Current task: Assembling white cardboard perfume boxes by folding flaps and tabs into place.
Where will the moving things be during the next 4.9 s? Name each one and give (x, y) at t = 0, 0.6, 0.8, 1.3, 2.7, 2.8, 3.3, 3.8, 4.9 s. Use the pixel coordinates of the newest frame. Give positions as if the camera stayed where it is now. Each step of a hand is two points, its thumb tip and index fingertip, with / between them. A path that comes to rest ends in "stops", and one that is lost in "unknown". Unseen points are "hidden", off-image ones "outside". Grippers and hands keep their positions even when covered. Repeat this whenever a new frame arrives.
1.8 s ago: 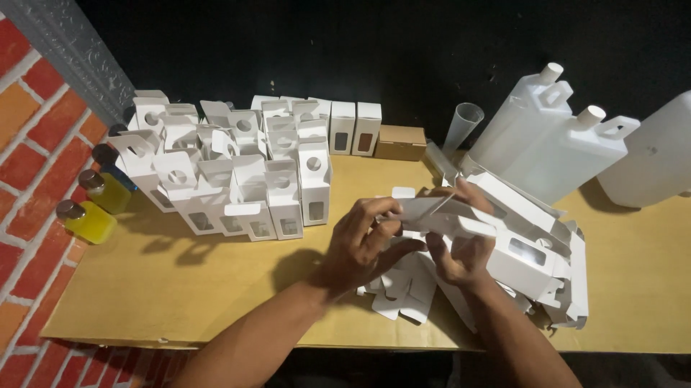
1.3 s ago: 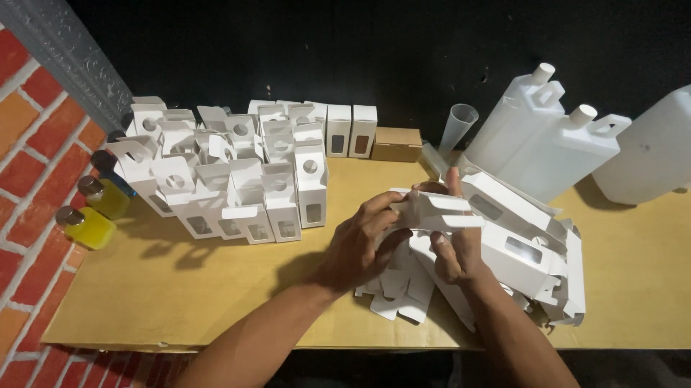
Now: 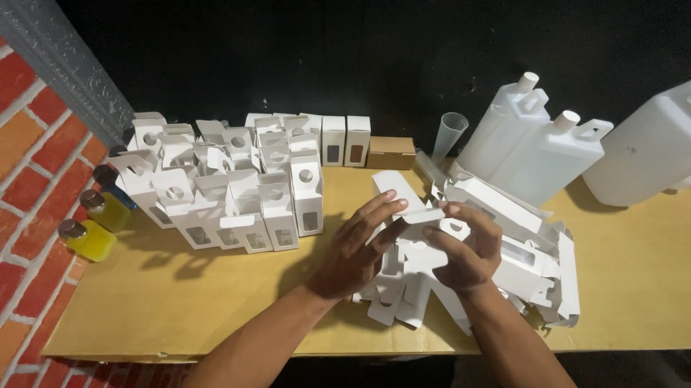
white cardboard perfume box with window: (416, 218) (413, 213) (413, 211) (410, 209) (411, 216) (411, 216) (402, 207) (412, 225) (408, 226)
left hand: (397, 234)/(412, 222) (395, 227)/(417, 225) (398, 228)/(419, 224) (398, 229)/(414, 222) (392, 225)/(405, 211) (391, 227)/(404, 213) (398, 235)/(371, 189) (401, 236)/(387, 181) (388, 227)/(392, 186)
right hand: (423, 247)/(426, 235) (444, 219)/(445, 234) (437, 213)/(438, 225) (425, 211)/(430, 218) (407, 238)/(449, 185) (410, 233)/(443, 181) (413, 229)/(435, 177) (431, 219)/(436, 172) (437, 239)/(430, 162)

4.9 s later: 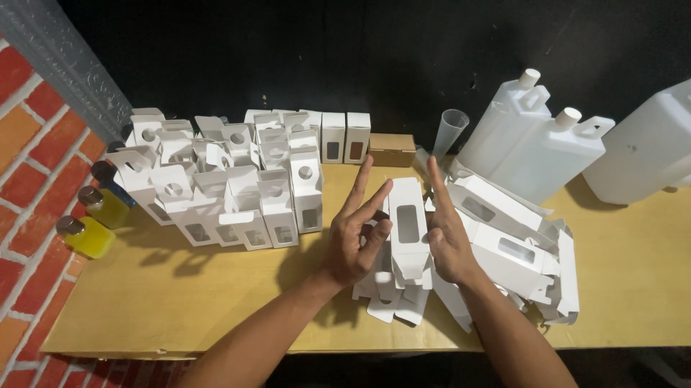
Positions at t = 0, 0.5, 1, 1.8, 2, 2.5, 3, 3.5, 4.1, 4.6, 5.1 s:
white cardboard perfume box with window: (408, 224) (404, 223) (408, 204) (411, 211) (413, 212) (413, 213) (398, 210) (398, 196) (427, 191) (434, 205) (443, 210)
left hand: (388, 225)/(392, 184) (385, 223)/(394, 179) (388, 230)/(383, 176) (401, 233)/(398, 197) (396, 231)/(400, 205) (395, 229)/(401, 208) (394, 228)/(384, 207) (380, 225)/(350, 187) (370, 203)/(373, 187) (377, 233)/(383, 184) (417, 256)/(406, 195)
right hand: (437, 237)/(430, 159) (423, 237)/(435, 156) (408, 232)/(414, 184) (400, 227)/(414, 187) (400, 228)/(414, 186) (402, 228)/(415, 182) (402, 219)/(433, 161) (427, 215)/(430, 179) (461, 211)/(481, 179) (462, 221)/(495, 180) (452, 233)/(482, 177)

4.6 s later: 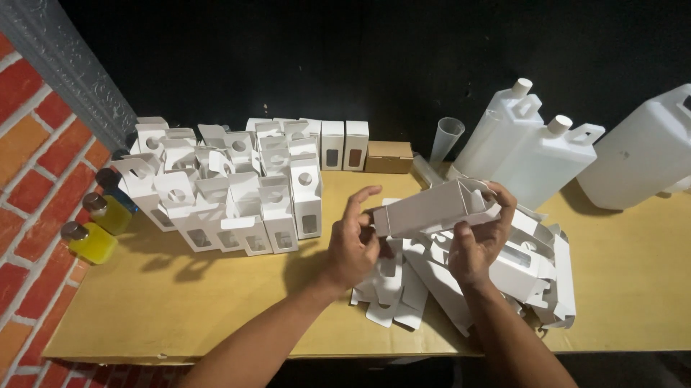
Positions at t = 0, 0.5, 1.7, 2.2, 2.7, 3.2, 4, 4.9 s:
white cardboard perfume box with window: (430, 209) (438, 214) (420, 227) (420, 228) (417, 228) (405, 223) (396, 211) (421, 200)
left hand: (375, 236)/(381, 189) (414, 258)/(403, 199) (395, 227)/(401, 193) (395, 229)/(400, 194) (395, 229)/(398, 195) (380, 224)/(388, 194) (410, 256)/(363, 203) (405, 237)/(392, 196)
right hand: (457, 224)/(488, 184) (448, 235)/(476, 180) (404, 243)/(439, 212) (405, 244)/(436, 213) (399, 244)/(432, 211) (404, 239)/(416, 189) (422, 204)/(424, 182) (436, 220)/(437, 186)

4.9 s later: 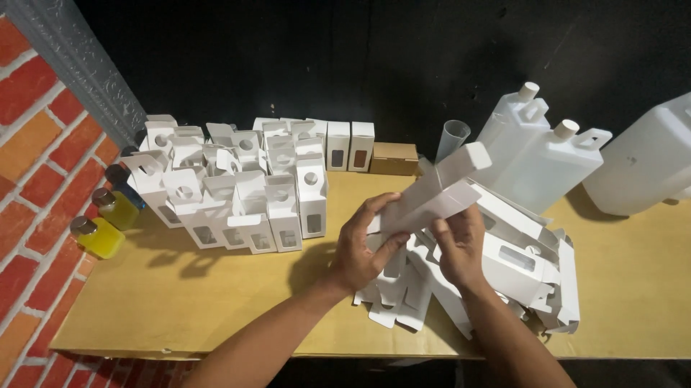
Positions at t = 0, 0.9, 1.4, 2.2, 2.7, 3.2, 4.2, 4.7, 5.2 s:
white cardboard perfume box with window: (426, 202) (414, 221) (404, 220) (410, 223) (401, 216) (388, 236) (404, 236) (404, 233) (400, 231)
left hand: (410, 237)/(398, 196) (424, 257)/(394, 212) (398, 238)/(383, 208) (402, 239)/(383, 201) (405, 242)/(370, 196) (381, 217)/(365, 190) (382, 212)/(390, 190) (382, 209)/(390, 193) (385, 233)/(377, 169)
right hand: (441, 222)/(442, 188) (397, 247)/(436, 210) (398, 235)/(437, 197) (392, 239)/(415, 199) (401, 250)/(416, 201) (407, 246)/(401, 212) (402, 244)/(400, 203) (396, 244)/(400, 202) (404, 236)/(404, 200)

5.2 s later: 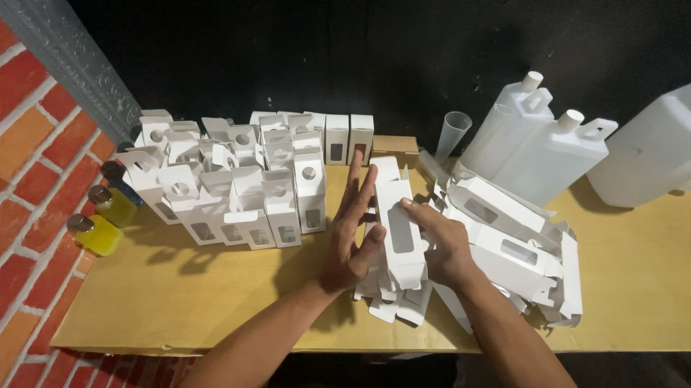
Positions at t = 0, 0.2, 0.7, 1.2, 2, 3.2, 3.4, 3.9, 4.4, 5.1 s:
white cardboard perfume box with window: (399, 226) (397, 220) (389, 210) (403, 205) (411, 216) (410, 213) (410, 214) (412, 224) (410, 229) (423, 225)
left hand: (383, 230)/(375, 163) (386, 230)/(356, 158) (381, 238)/(338, 160) (391, 233)/(368, 177) (409, 230)/(399, 203) (406, 227)/(413, 200) (407, 229)/(417, 205) (401, 232)/(413, 219) (402, 231)/(390, 235) (404, 245)/(404, 241)
right hand: (404, 231)/(404, 195) (417, 226)/(404, 194) (445, 203)/(425, 183) (420, 235)/(434, 188) (405, 233)/(434, 190) (404, 232)/(416, 209) (403, 235)/(419, 210) (405, 240)/(453, 200) (403, 242)/(425, 225) (444, 213)/(438, 210)

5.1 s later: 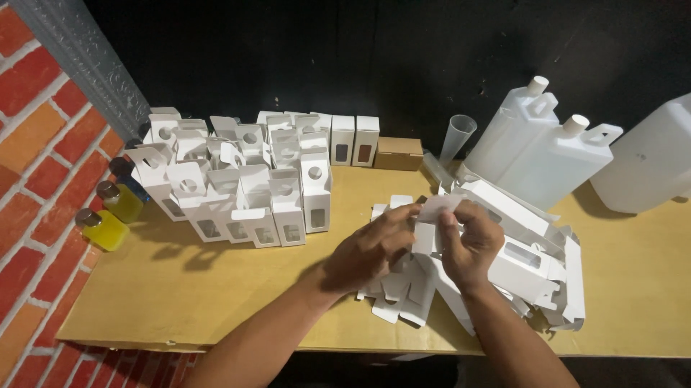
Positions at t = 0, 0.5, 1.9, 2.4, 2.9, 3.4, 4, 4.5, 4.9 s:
white cardboard perfume box with window: (429, 226) (414, 229) (412, 213) (415, 212) (401, 208) (415, 210) (411, 214) (393, 225) (402, 225)
left hand: (408, 245)/(409, 242) (410, 242)/(414, 228) (409, 239)/(416, 219) (406, 229)/(418, 217) (398, 220)/(416, 215) (397, 221)/(404, 204) (413, 228)/(384, 178) (387, 210)/(371, 165) (384, 214)/(402, 190)
right hand: (449, 214)/(443, 211) (428, 246)/(457, 194) (381, 259)/(409, 224) (403, 260)/(419, 231) (439, 233)/(409, 213) (422, 234)/(423, 215) (427, 237)/(445, 195) (417, 231)/(397, 212) (413, 226)/(405, 200)

